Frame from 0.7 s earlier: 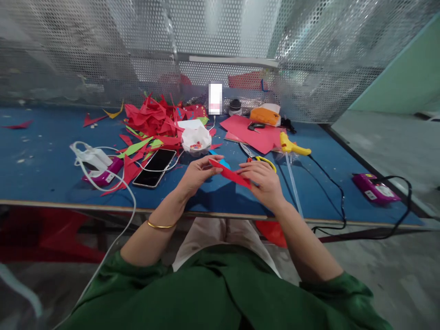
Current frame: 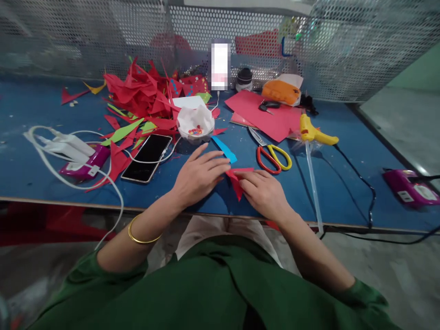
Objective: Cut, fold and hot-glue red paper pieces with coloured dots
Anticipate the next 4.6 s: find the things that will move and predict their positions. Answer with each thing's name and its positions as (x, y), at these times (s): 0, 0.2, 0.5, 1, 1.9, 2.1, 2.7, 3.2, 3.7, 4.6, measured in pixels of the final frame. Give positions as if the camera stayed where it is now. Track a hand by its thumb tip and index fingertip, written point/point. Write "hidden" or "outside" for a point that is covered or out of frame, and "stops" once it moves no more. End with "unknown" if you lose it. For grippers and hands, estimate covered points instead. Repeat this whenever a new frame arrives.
folded red paper piece: (236, 179) (249, 162) (241, 167) (233, 177) stops
left hand: (224, 176)/(234, 166) (234, 169)/(225, 146) (238, 162)/(235, 160) (240, 167)/(243, 165) (228, 184)/(229, 187) (226, 182)/(226, 185) (225, 180)/(224, 185) (224, 181)/(223, 186) (233, 187)/(239, 183) (238, 209)/(238, 184)
right hand: (242, 183)/(235, 186) (251, 170)/(250, 167) (257, 177)/(253, 180) (253, 182)/(234, 176) (242, 182)/(245, 186) (241, 180)/(247, 186) (241, 181)/(249, 185) (240, 182)/(250, 186) (241, 182)/(250, 186) (241, 198)/(236, 181)

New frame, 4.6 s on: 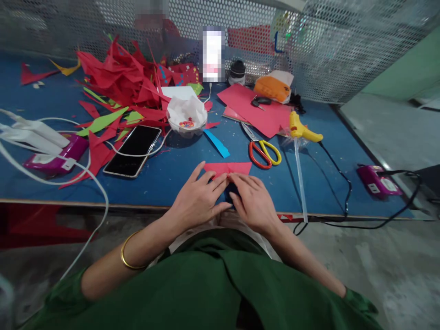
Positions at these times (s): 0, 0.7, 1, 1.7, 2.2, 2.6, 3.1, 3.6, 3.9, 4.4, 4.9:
folded red paper piece: (229, 170) (226, 172) (228, 172) (232, 172) (231, 140) (222, 129) (216, 120) (220, 124) (223, 132) stops
red and yellow scissors: (259, 148) (259, 148) (259, 148) (259, 148) (259, 148) (256, 149) (259, 147) (259, 174) (255, 173) stops
left hand: (230, 203)/(231, 179) (220, 202)/(226, 183) (217, 199)/(227, 184) (227, 175)/(220, 165) (231, 145)/(225, 146) (225, 134)/(222, 132) (218, 128)/(217, 125) (222, 131)/(221, 130) (225, 137)/(223, 136) (227, 140)/(226, 139) (226, 140)/(224, 136)
right hand: (234, 193)/(229, 176) (224, 208)/(229, 178) (233, 209)/(239, 179) (234, 206)/(238, 180) (258, 167)/(258, 152) (258, 157)/(259, 147) (249, 159)/(251, 143) (256, 176)/(248, 175) (254, 174)/(250, 183) (253, 175)/(245, 181) (248, 175)/(239, 174)

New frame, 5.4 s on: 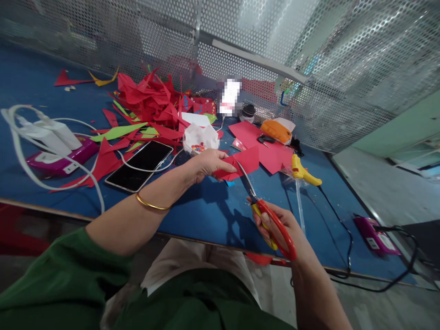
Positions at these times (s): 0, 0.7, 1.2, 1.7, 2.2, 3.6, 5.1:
folded red paper piece: (237, 164) (236, 166) (237, 165) (237, 167) (230, 162) (227, 196) (230, 206)
red and yellow scissors: (262, 210) (260, 210) (261, 211) (263, 215) (266, 221) (269, 190) (269, 190)
left hand: (238, 170)/(235, 166) (235, 166)/(235, 166) (235, 166)/(234, 167) (235, 168)/(234, 169) (232, 161)/(230, 162) (229, 194)/(226, 198) (229, 204)/(226, 206)
right hand: (257, 212)/(257, 224) (254, 214)/(252, 218) (253, 213)/(244, 206) (255, 218)/(248, 206) (260, 236)/(258, 201) (239, 205)/(235, 199) (239, 202)/(240, 207)

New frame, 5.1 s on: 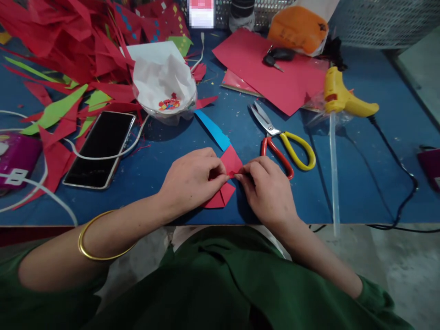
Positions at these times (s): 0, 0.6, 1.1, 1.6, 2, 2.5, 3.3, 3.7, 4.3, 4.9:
folded red paper piece: (226, 179) (226, 178) (227, 178) (226, 179) (226, 180) (228, 177) (224, 181) (226, 173) (227, 167) (225, 156)
left hand: (225, 176)/(220, 180) (221, 174)/(220, 180) (219, 174)/(219, 181) (219, 173)/(219, 179) (216, 182)/(227, 177) (217, 192)/(223, 182) (214, 181)/(224, 177) (227, 202)/(223, 195) (215, 163)/(224, 165) (220, 163)/(216, 164)
right hand: (237, 171)/(240, 176) (241, 172)/(241, 175) (269, 173)/(264, 167) (238, 198)/(229, 184) (236, 200)/(230, 182) (242, 202)/(232, 183) (234, 210)/(231, 182) (245, 196)/(233, 179) (238, 167)/(232, 167) (227, 178)/(227, 174)

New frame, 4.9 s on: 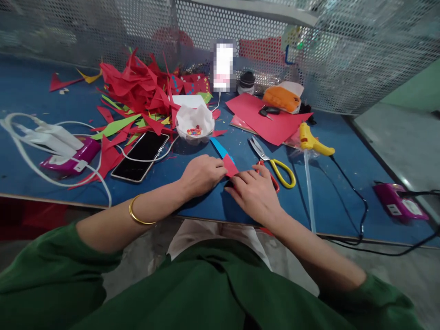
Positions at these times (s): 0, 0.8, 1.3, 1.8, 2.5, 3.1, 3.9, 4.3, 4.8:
left hand: (226, 173)/(223, 175) (227, 172)/(223, 172) (223, 170)/(220, 173) (226, 167)/(220, 171) (218, 169)/(219, 171) (220, 169)/(217, 171) (218, 168)/(217, 172) (216, 166)/(217, 165) (227, 185)/(228, 172)
right hand: (231, 184)/(231, 183) (237, 174)/(233, 173) (229, 172)/(230, 173) (232, 173)/(231, 174) (231, 171)/(231, 175) (233, 168)/(232, 173) stops

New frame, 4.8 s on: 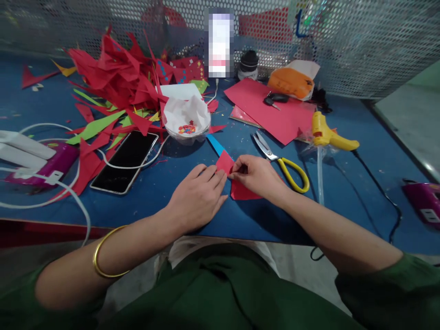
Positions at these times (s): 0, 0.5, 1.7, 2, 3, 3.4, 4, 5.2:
folded red paper piece: (231, 174) (230, 174) (231, 174) (231, 174) (243, 155) (243, 149) (236, 156) (232, 156)
yellow hot glue gun: (328, 135) (328, 135) (328, 135) (328, 135) (328, 135) (328, 135) (319, 130) (295, 155)
left hand: (227, 194)/(227, 177) (228, 200)/(227, 177) (229, 203)/(223, 177) (221, 177)/(217, 174) (246, 156)/(236, 157) (239, 152)/(235, 145) (232, 151)/(234, 148) (227, 145)/(229, 144)
right hand: (232, 174)/(234, 174) (249, 186)/(226, 177) (247, 190)/(227, 179) (249, 191)/(228, 178) (245, 157)/(246, 152) (250, 146)/(251, 144) (325, 143)/(318, 137) (271, 166)/(265, 163)

